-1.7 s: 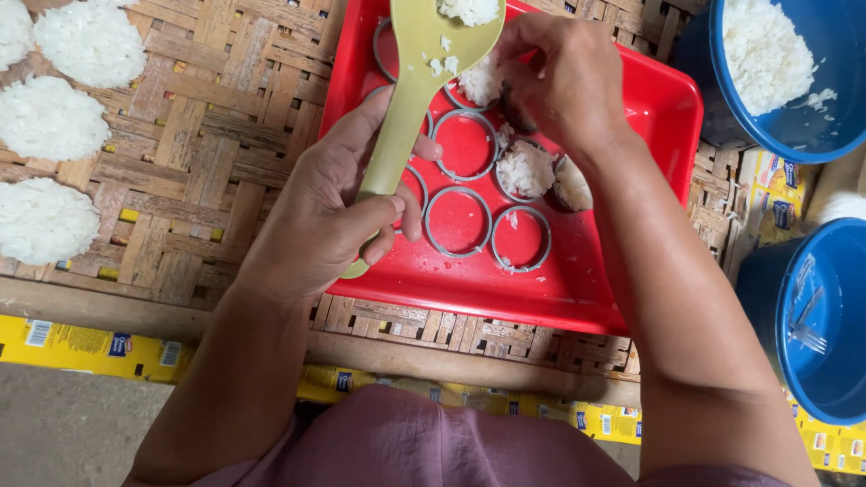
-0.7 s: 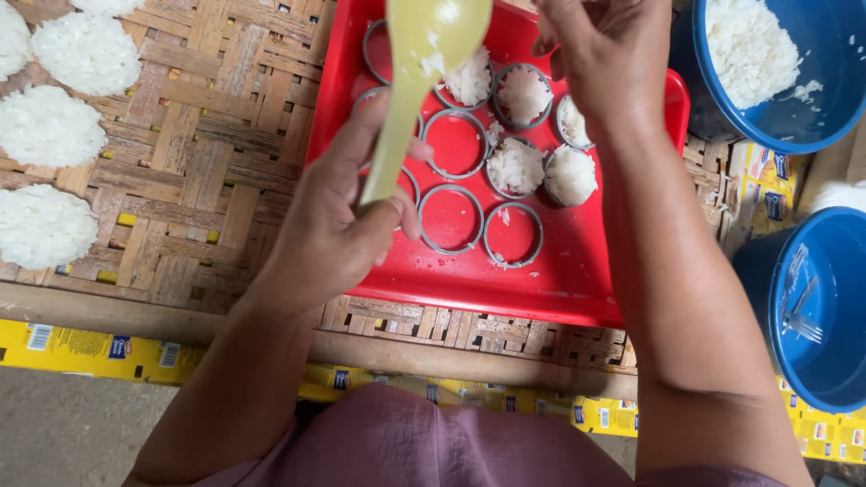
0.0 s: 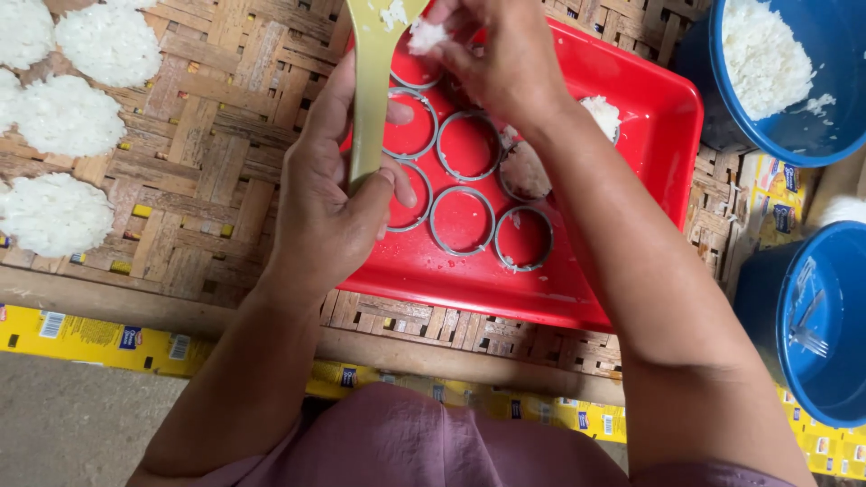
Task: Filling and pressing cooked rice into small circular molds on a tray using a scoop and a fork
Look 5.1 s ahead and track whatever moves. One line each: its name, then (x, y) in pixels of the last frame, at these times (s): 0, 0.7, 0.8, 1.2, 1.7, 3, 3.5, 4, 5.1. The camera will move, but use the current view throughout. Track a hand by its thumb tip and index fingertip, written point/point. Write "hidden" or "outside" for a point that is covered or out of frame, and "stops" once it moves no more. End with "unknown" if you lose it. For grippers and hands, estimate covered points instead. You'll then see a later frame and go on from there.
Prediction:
green plastic rice scoop: (375, 57) (405, 58) (439, 66) (812, 72) (838, 18) (822, 115) (758, 70) (800, 57) (773, 55)
small clump of cooked rice: (426, 37) (412, 40) (410, 40) (401, 42) stops
left hand: (380, 181)/(365, 57) (398, 186)/(391, 65) (418, 197)/(415, 66) (658, 182)/(701, 74) (723, 154)/(766, 94) (712, 148)/(763, 100) (708, 150)/(755, 105) (706, 153)/(755, 103) (698, 152)/(754, 99)
right hand: (447, 56)/(437, 24) (464, 44)/(433, 81) (464, 71)/(441, 105) outside outside (852, 117)/(839, 124) (769, 80)/(769, 72) (812, 78)/(803, 67) (791, 62)/(788, 50)

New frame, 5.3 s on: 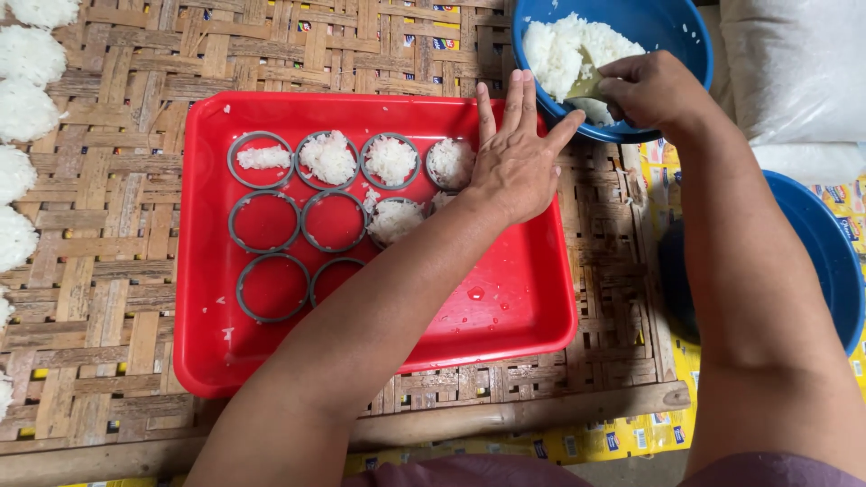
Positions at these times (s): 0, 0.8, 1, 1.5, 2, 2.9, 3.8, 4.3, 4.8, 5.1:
green plastic rice scoop: (590, 81) (602, 64) (603, 78) (498, 116) (223, 213) (236, 186) (139, 182) (128, 183) stops
left hand: (552, 168)/(574, 111) (585, 119)/(595, 83) (576, 132)/(596, 127) (458, 180)/(481, 171) (190, 298)/(218, 293) (213, 262)/(226, 270) (135, 267)/(150, 278) (122, 268)/(166, 250) (114, 266)/(158, 251) (121, 265)/(147, 266)
right hand: (607, 88)/(601, 80) (628, 55)/(601, 57) (733, 19)/(620, 9) (537, 91)/(588, 35) (294, 166)/(285, 115) (365, 94)/(332, 60) (314, 155)/(274, 126) (274, 174)/(258, 163) (266, 201)/(256, 193) (259, 173)/(262, 169)

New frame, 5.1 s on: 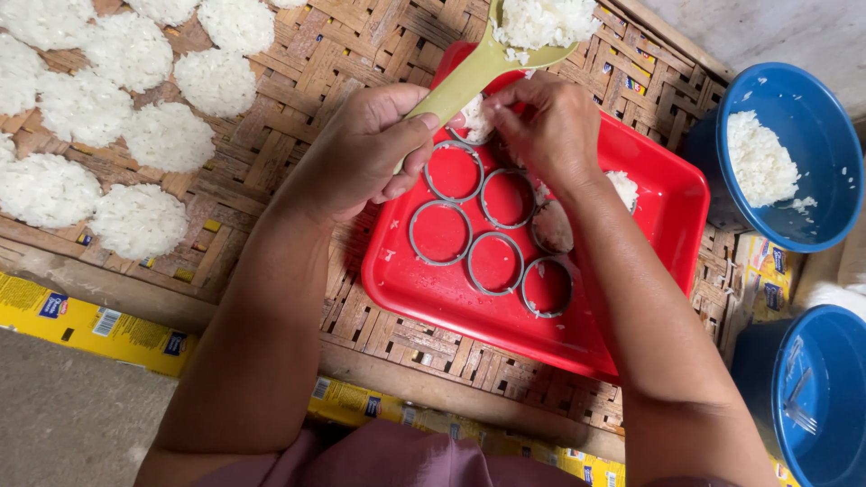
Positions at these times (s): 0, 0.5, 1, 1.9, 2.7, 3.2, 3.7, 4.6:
green plastic rice scoop: (484, 62) (482, 63) (480, 71) (515, 120) (517, 118) (520, 109) (490, 73) (489, 82)
clump of cooked rice: hidden hidden hidden (588, 79) (628, 77) (651, 78) (605, 113) (458, 171)
left hand: (430, 126)/(442, 137) (431, 125)/(460, 127) (431, 131)/(451, 139) (457, 171)/(479, 173) (458, 168)/(476, 174) (459, 161)/(482, 169) (438, 132)/(462, 139) (443, 135)/(465, 148)
right hand: (493, 110)/(498, 108) (496, 123)/(479, 107) (562, 122)/(528, 106) (588, 105)/(585, 56) (600, 102)/(639, 54) (671, 48)/(669, 45) (621, 156)/(620, 98) (489, 170)/(461, 149)

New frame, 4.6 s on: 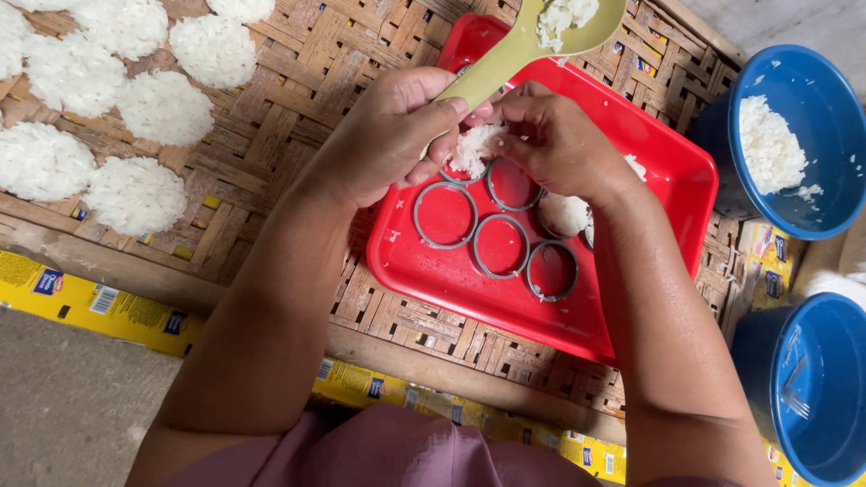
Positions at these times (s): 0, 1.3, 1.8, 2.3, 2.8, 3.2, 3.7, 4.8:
green plastic rice scoop: (514, 50) (516, 51) (517, 55) (553, 100) (552, 101) (523, 40) (524, 49) (616, 98)
clump of cooked rice: (474, 147) (462, 152) (460, 158) (468, 147) stops
left hand: (461, 107)/(483, 122) (461, 113)/(482, 120) (460, 114)/(486, 121) (481, 156)/(496, 163) (480, 155)/(492, 166) (465, 105)/(487, 110) (466, 111)/(489, 118) (548, 149)/(538, 180)
right hand: (502, 147)/(474, 124) (482, 171)/(482, 137) (494, 168)/(475, 157) (598, 83)/outside (646, 93)/(676, 56) (606, 126)/(588, 113) (541, 185)/(529, 162) (628, 123)/(592, 127)

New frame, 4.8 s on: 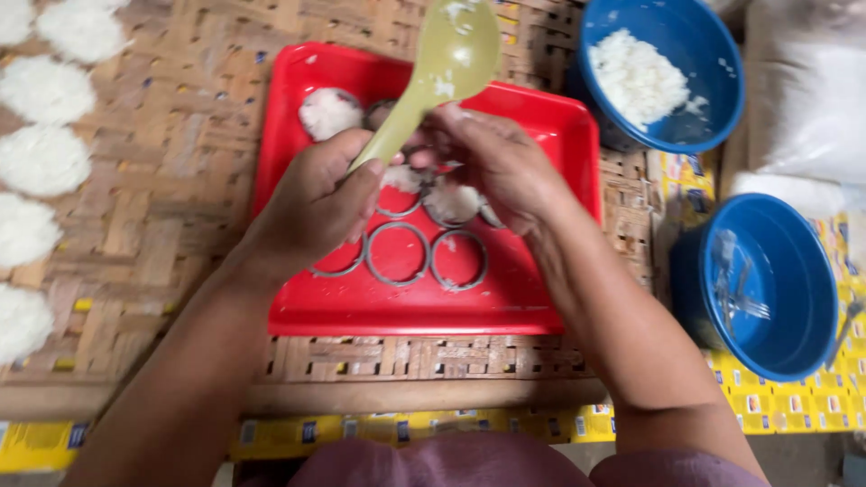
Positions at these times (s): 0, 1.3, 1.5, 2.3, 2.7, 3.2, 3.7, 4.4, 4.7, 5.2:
green plastic rice scoop: (419, 95) (665, 62) (670, 93) (655, 105) (696, 89) (650, 87) (409, 178) (389, 184) (393, 191) (396, 195)
left hand: (378, 162)/(385, 192) (623, 174)/(640, 123) (607, 169)/(643, 124) (598, 183)/(640, 133) (609, 176)/(645, 127) (623, 156)/(630, 142) (369, 251)/(369, 252) (354, 254)/(371, 242) (359, 254)/(377, 242) (361, 258)/(380, 243)
right hand: (451, 110)/(427, 123) (694, 71)/(672, 57) (714, 93)/(678, 88) (666, 118)/(652, 111) (710, 91)/(696, 88) (646, 118)/(642, 101) (429, 166)/(475, 79) (436, 187)/(431, 110) (457, 157)/(459, 134) (464, 158)/(468, 136)

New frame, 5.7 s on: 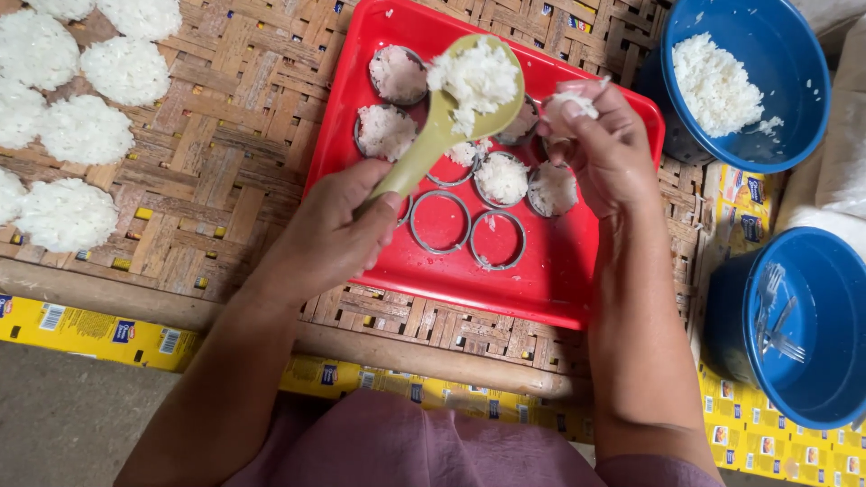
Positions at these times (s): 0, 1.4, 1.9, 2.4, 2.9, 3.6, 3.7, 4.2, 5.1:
green plastic rice scoop: (434, 138) (398, 125) (401, 126) (400, 124) (407, 136) (417, 150) (416, 151) (414, 152) (346, 88)
left hand: (395, 207)/(408, 204) (362, 199)/(375, 197) (365, 201)/(378, 195) (368, 199)/(381, 193) (370, 206)/(376, 196) (378, 218)/(384, 193) (374, 217)/(383, 199) (377, 218)/(384, 195) (323, 176)/(329, 159)
right hand: (568, 112)/(569, 92) (443, 173)/(459, 161) (483, 139)/(482, 144) (468, 160)/(463, 147) (496, 139)/(472, 127) (460, 98)/(459, 80) (442, 151)/(450, 74) (433, 131)/(456, 75) (418, 194)/(383, 162)

